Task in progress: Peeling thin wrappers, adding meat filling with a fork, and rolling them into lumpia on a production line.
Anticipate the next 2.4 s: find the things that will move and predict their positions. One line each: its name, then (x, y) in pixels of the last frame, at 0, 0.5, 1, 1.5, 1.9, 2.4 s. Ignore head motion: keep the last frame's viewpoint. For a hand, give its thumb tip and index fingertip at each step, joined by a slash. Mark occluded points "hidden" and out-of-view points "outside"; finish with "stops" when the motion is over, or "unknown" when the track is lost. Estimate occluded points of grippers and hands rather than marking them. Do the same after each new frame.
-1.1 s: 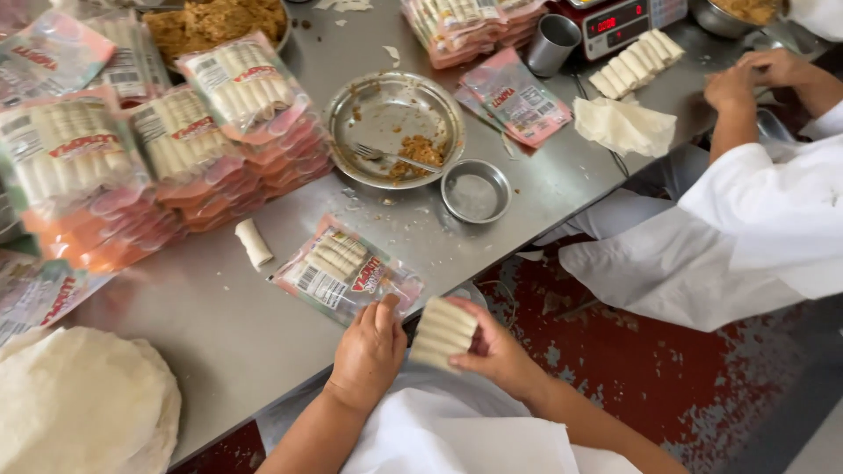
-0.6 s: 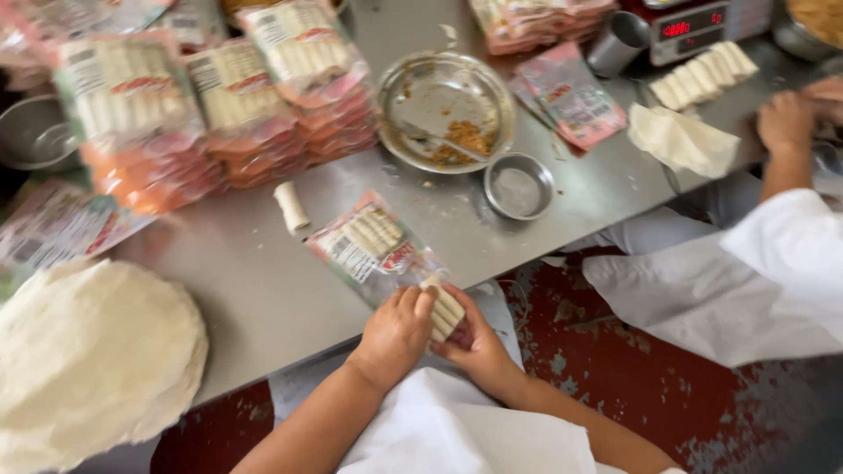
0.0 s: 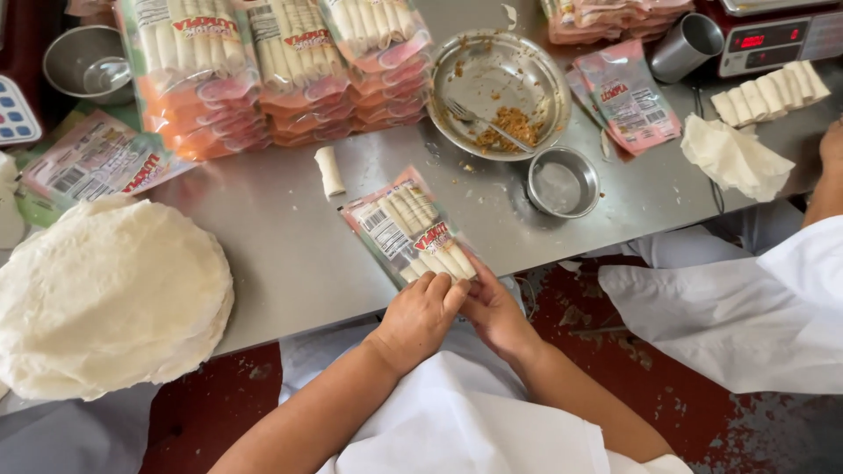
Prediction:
printed plastic lumpia bag: (408, 233) (401, 233) (404, 232) (397, 229) (381, 237) (405, 232)
bunch of lumpia rolls: (439, 262) (422, 253) hidden hidden hidden hidden
single lumpia roll: (329, 172) (329, 172) (329, 172) (329, 172) (324, 173) (474, 220)
left hand: (454, 298)/(461, 284) (452, 306)/(455, 291) (458, 325)/(445, 249) (454, 324)/(445, 256) (451, 321)/(443, 261) (456, 321)/(448, 256)
right hand: (450, 302)/(466, 247) (432, 283)/(442, 227) (437, 289)/(444, 241) (452, 235)/(447, 223) (333, 181)/(318, 179) (483, 224)/(480, 205)

